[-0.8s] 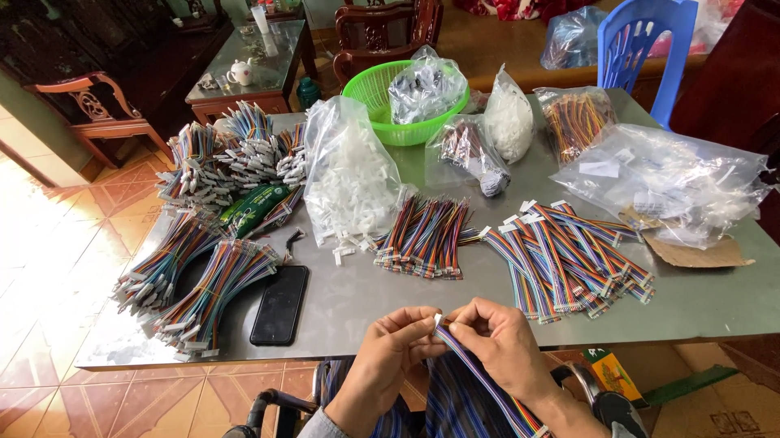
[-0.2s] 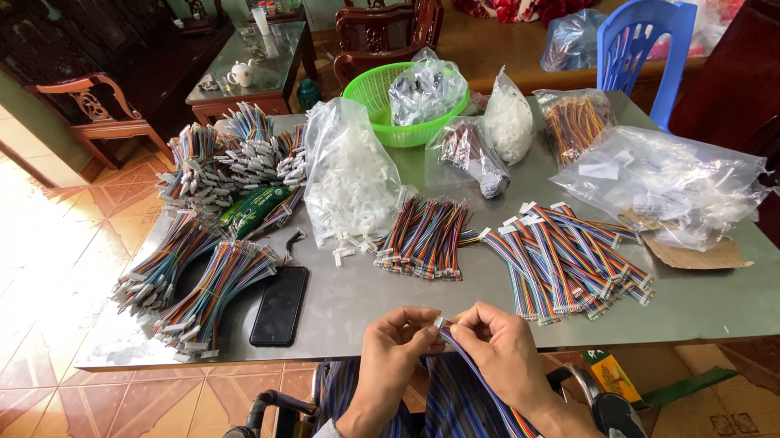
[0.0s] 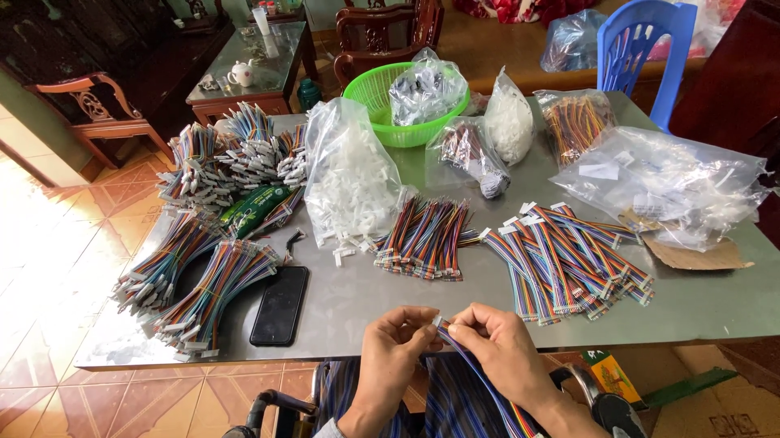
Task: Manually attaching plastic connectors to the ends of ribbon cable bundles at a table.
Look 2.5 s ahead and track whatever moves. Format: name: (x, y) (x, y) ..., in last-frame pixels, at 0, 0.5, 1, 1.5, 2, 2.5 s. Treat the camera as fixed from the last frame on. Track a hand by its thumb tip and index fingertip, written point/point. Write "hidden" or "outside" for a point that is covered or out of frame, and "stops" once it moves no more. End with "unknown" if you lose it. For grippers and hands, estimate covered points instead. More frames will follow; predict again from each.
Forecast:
rainbow ribbon cable with white connectors: (486, 383) (487, 382) (483, 377) (481, 379) (482, 379) (486, 346)
left hand: (436, 325)/(438, 315) (432, 324)/(435, 316) (430, 323)/(435, 313) (435, 321)/(439, 315) (438, 317)/(438, 330) (426, 293)/(425, 314)

